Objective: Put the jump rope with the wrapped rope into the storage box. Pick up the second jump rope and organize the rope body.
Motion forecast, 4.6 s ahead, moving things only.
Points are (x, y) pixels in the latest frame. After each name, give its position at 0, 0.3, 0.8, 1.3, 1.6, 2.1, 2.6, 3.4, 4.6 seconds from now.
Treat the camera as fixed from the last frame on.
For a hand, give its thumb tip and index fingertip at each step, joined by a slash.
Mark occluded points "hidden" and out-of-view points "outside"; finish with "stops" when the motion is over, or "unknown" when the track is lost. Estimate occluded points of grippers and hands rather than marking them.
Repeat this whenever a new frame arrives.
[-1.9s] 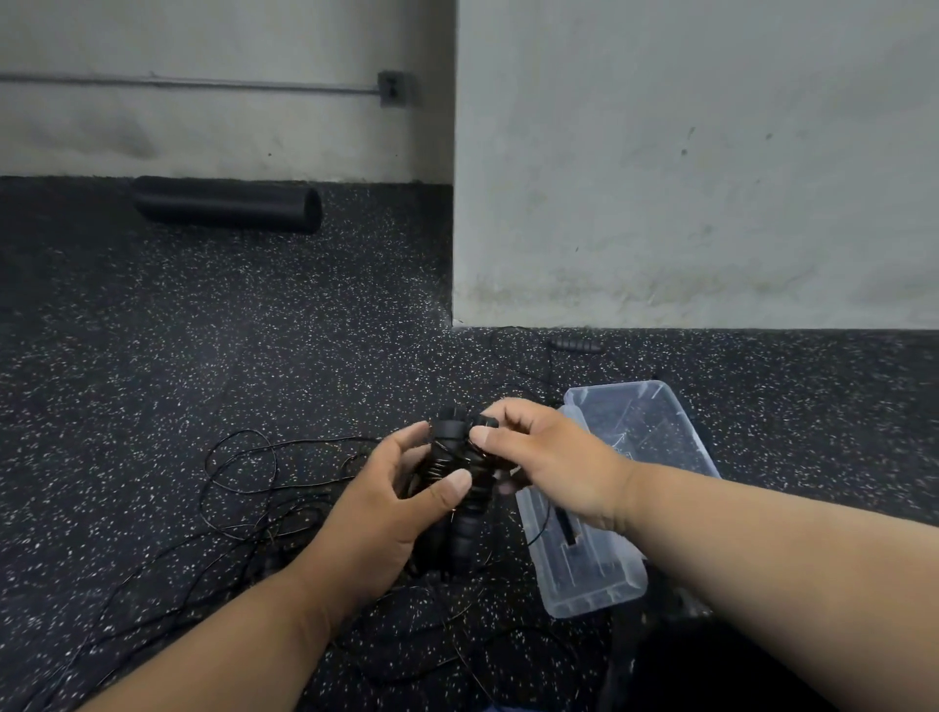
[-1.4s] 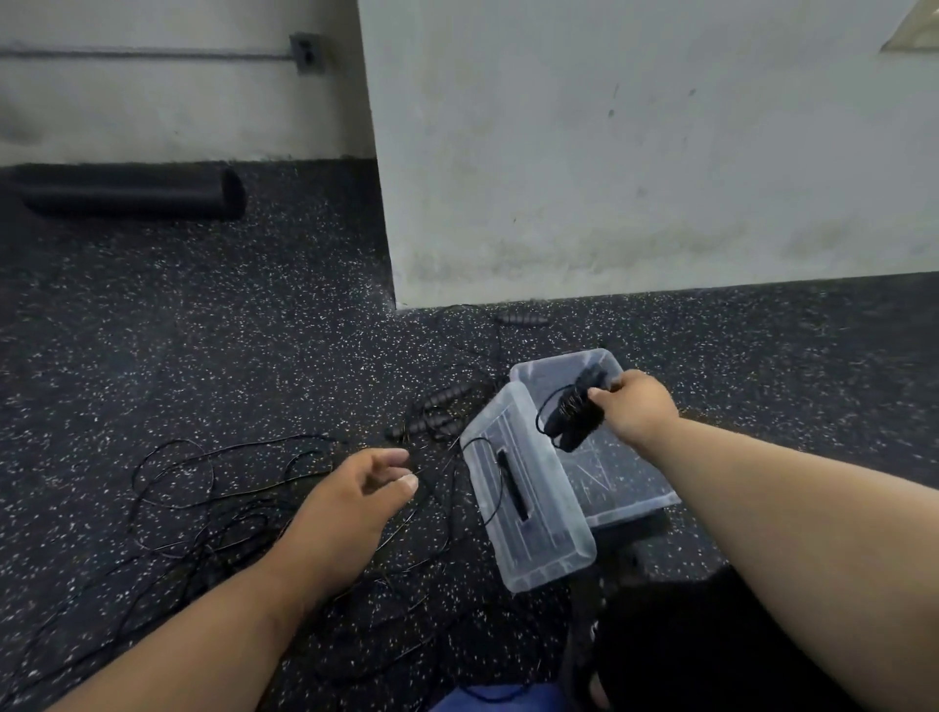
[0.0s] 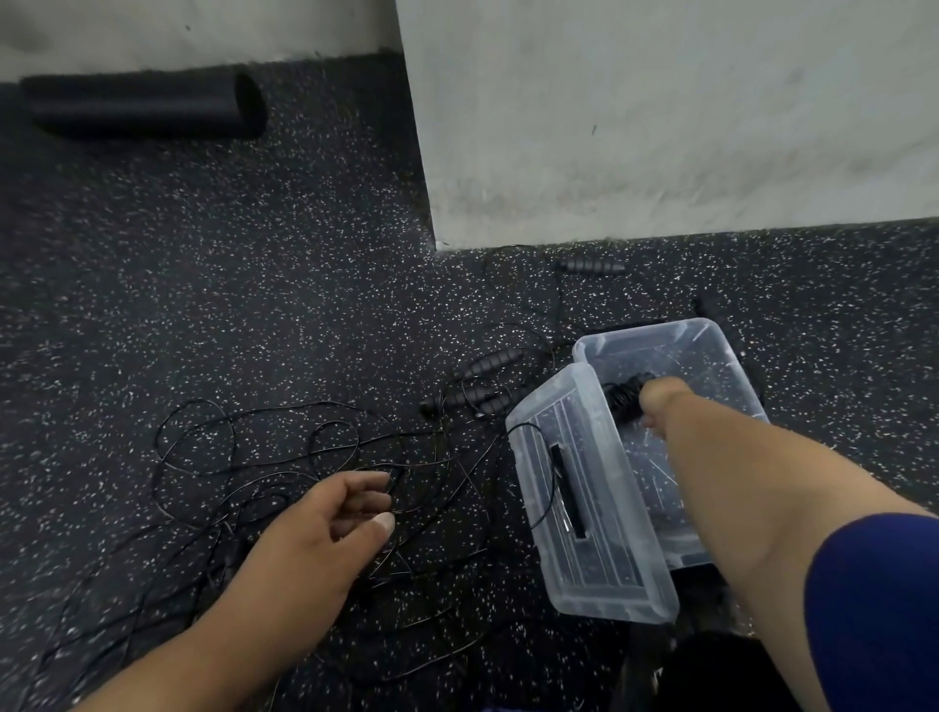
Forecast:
black jump rope with foam handles: (475, 392) (475, 392) (475, 392) (475, 392) (475, 392) (439, 423) (410, 451) (135, 556) (270, 648)
left hand: (385, 514)/(389, 481) (381, 525)/(386, 489) (330, 562)/(332, 523) (299, 551)/(303, 514) (288, 574)/(292, 536) (304, 603)/(309, 561) (244, 706)/(207, 566) outside unknown
right hand: (650, 397)/(652, 395) (659, 370)/(661, 369) (484, 469)/(491, 445) (451, 494)/(455, 482) (458, 521)/(467, 511) (438, 415)/(451, 444) (220, 420)/(327, 499) outside outside

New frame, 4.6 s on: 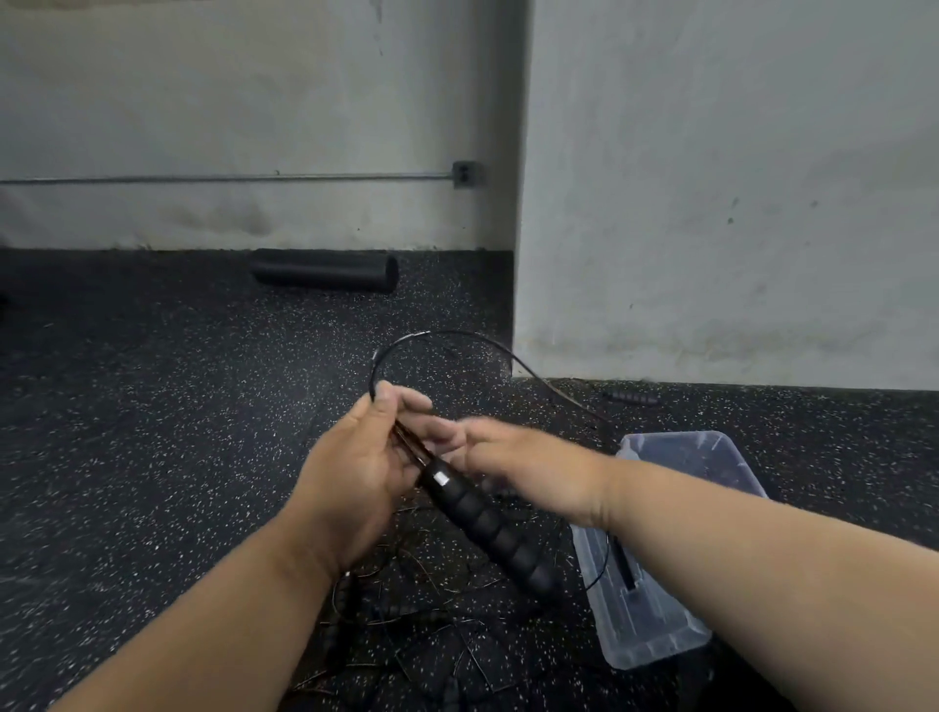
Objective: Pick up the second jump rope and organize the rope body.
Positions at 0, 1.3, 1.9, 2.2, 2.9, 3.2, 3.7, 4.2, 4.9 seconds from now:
black jump rope with foam handles: (477, 517) (430, 483) (421, 488) (386, 419) (425, 510) (369, 488) (329, 445) (390, 533) (352, 446)
left hand: (384, 385)/(424, 407) (426, 462)/(437, 455) (445, 457)/(429, 446) (372, 369)/(370, 367) (435, 533)/(451, 518) (386, 454)/(383, 439) (336, 406)/(326, 383) (416, 509)/(413, 496) (347, 401)/(339, 378)
right hand: (450, 450)/(432, 448) (425, 455)/(443, 437) (496, 385)/(477, 347) (427, 517)/(417, 521) (474, 301)/(479, 340) (477, 361)/(459, 349) (428, 424)/(424, 466) (452, 282)/(420, 313) (404, 514)/(404, 542)

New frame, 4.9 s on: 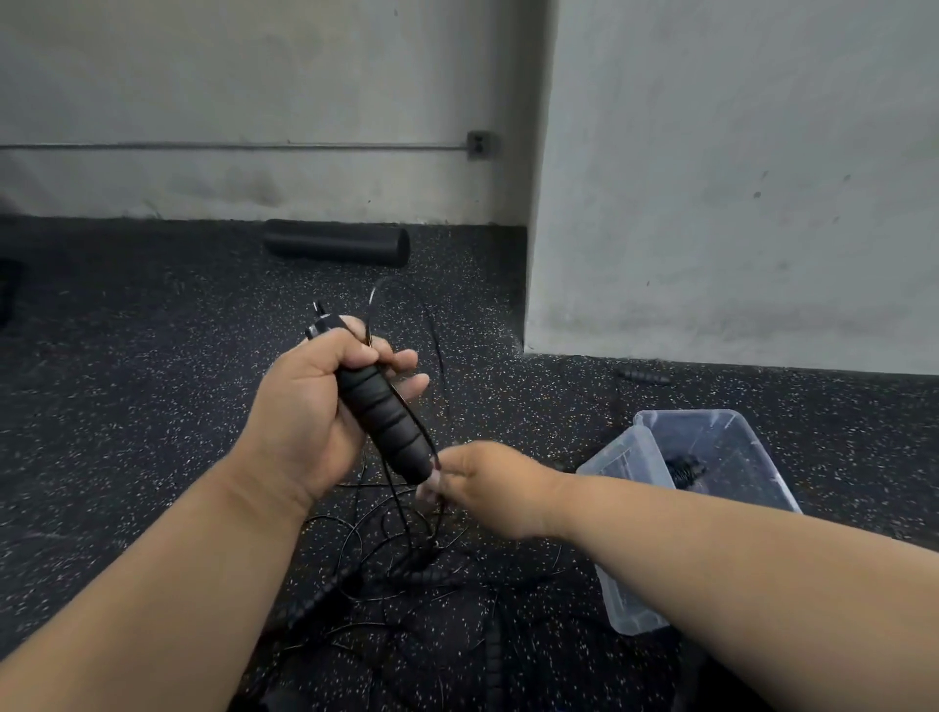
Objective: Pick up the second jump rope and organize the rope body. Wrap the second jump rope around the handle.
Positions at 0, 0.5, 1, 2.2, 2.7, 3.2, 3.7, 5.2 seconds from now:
black jump rope with foam handles: (377, 407) (397, 466) (410, 492) (437, 450) (432, 455) (472, 409) (476, 446) (500, 437)
left hand: (375, 359)/(368, 336) (416, 465)/(412, 454) (443, 461)/(438, 438) (431, 393)/(439, 362) (425, 396)/(437, 368) (434, 400)/(379, 375) (492, 502)/(468, 476) (485, 498)/(486, 468)
right hand: (426, 475)/(425, 502) (465, 352)/(467, 386) (495, 287)/(471, 331) (439, 470)/(437, 479) (431, 479)/(428, 484) (495, 449)/(516, 433) (520, 423)/(487, 395) (514, 439)/(518, 449)

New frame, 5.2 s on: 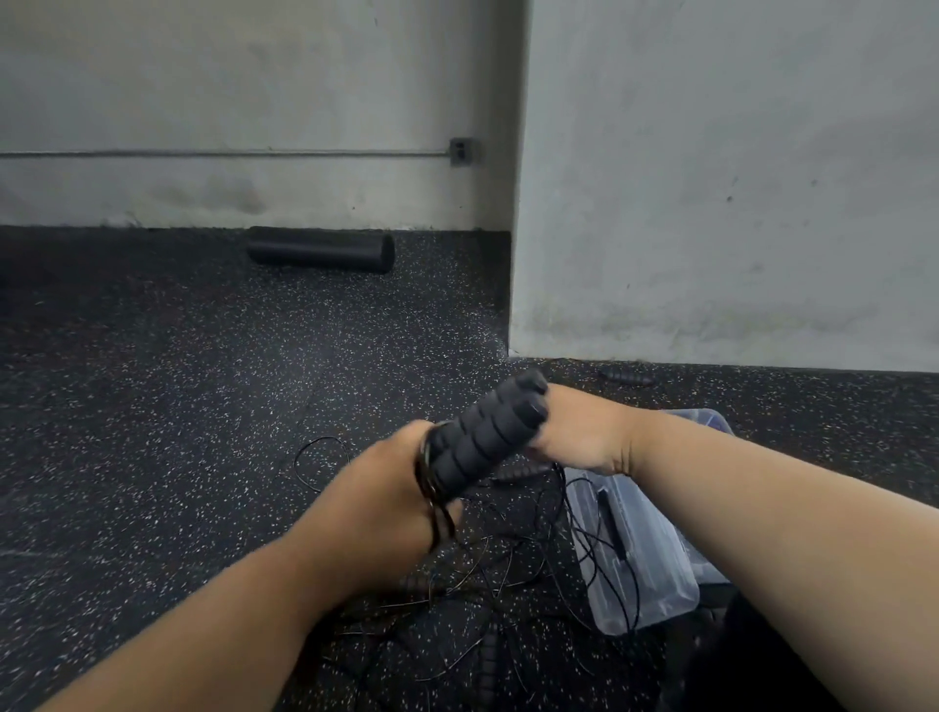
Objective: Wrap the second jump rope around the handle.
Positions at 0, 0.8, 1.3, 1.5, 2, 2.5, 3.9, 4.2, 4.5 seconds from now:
black jump rope with foam handles: (474, 439) (412, 432) (408, 427) (417, 408) (353, 397) (361, 392) (407, 428) (413, 483) (397, 461)
left hand: (459, 500)/(458, 470) (383, 485)/(398, 456) (394, 490)/(394, 461) (427, 485)/(421, 450) (396, 443)/(377, 417) (408, 443)/(391, 415) (377, 458)/(372, 442) (367, 494)/(377, 477) (360, 488)/(361, 475)
right hand: (488, 441)/(492, 451) (493, 418)/(514, 435) (496, 502)/(457, 488) (429, 534)/(399, 518) (438, 464)/(450, 488) (422, 511)/(455, 518) (467, 435)/(477, 466) (459, 512)/(494, 516) (460, 520)/(503, 520)

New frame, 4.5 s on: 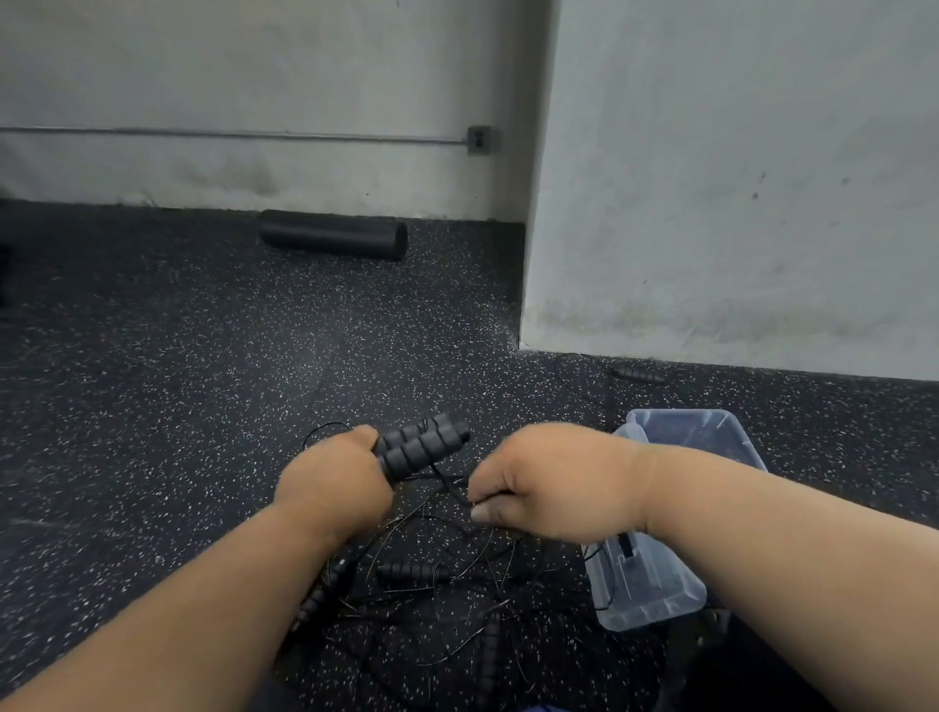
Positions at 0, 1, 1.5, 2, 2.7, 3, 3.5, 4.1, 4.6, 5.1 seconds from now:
black jump rope with foam handles: (412, 449) (488, 459) (495, 534) (492, 476) (454, 435) (326, 360) (316, 320) (406, 365) (402, 360) (372, 336)
left hand: (374, 475)/(375, 462) (453, 474)/(455, 452) (447, 520)/(464, 504) (468, 496)/(493, 394) (437, 466)/(444, 422) (359, 385)/(343, 377) (359, 349)/(338, 343) (441, 413)/(469, 406) (445, 408)/(461, 370) (435, 373)/(444, 336)
right hand: (476, 512)/(520, 513) (489, 408)/(534, 418) (464, 487)/(491, 472) (498, 444)/(513, 423) (528, 439)/(521, 438) (548, 511)/(578, 499) (542, 357)/(547, 397) (513, 291)/(470, 361) (488, 318)/(433, 321) (497, 319)/(462, 312)

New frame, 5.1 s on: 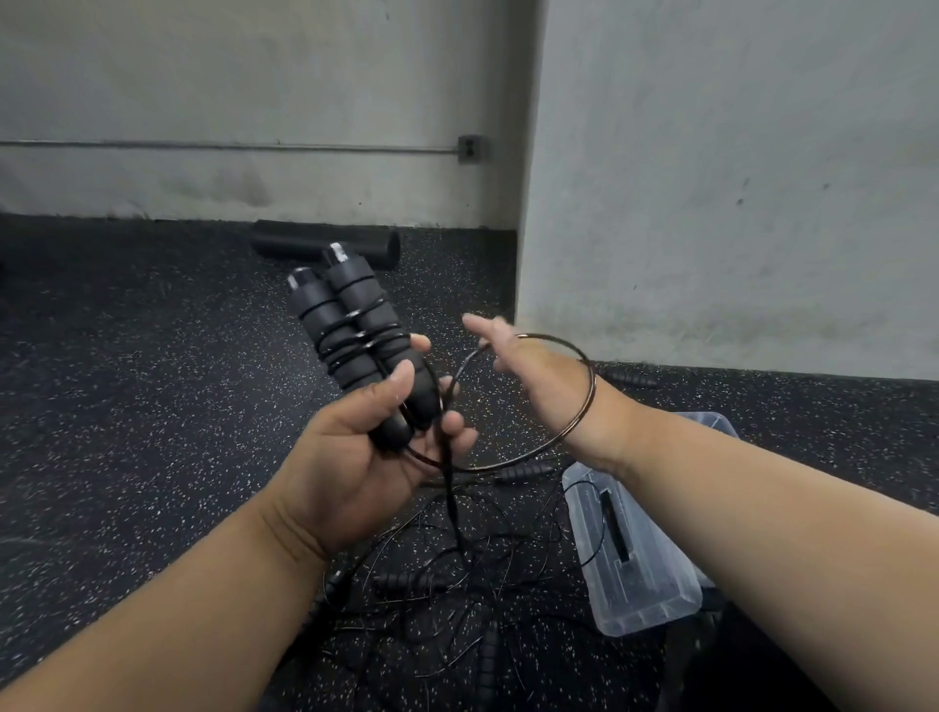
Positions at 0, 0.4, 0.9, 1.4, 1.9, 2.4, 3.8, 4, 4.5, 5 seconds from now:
black jump rope with foam handles: (362, 345) (305, 319) (158, 290) (167, 302) (269, 320) (218, 309) (259, 315) (225, 303) (251, 309) (375, 358)
left hand: (423, 382)/(434, 344) (359, 327)/(379, 313) (223, 294)/(228, 282) (242, 304)/(245, 298) (334, 330)/(334, 315) (281, 316)/(284, 306) (321, 330)/(328, 309) (289, 314)/(296, 298) (321, 328)/(324, 307) (434, 395)/(439, 376)
right hand: (486, 327)/(452, 320) (408, 538)/(406, 515) (517, 450)/(517, 474) (553, 500)/(544, 487) (391, 535)/(394, 442) (521, 532)/(535, 527) (496, 528)/(505, 547) (544, 543)/(559, 541) (541, 539)/(526, 525) (443, 443)/(413, 430)

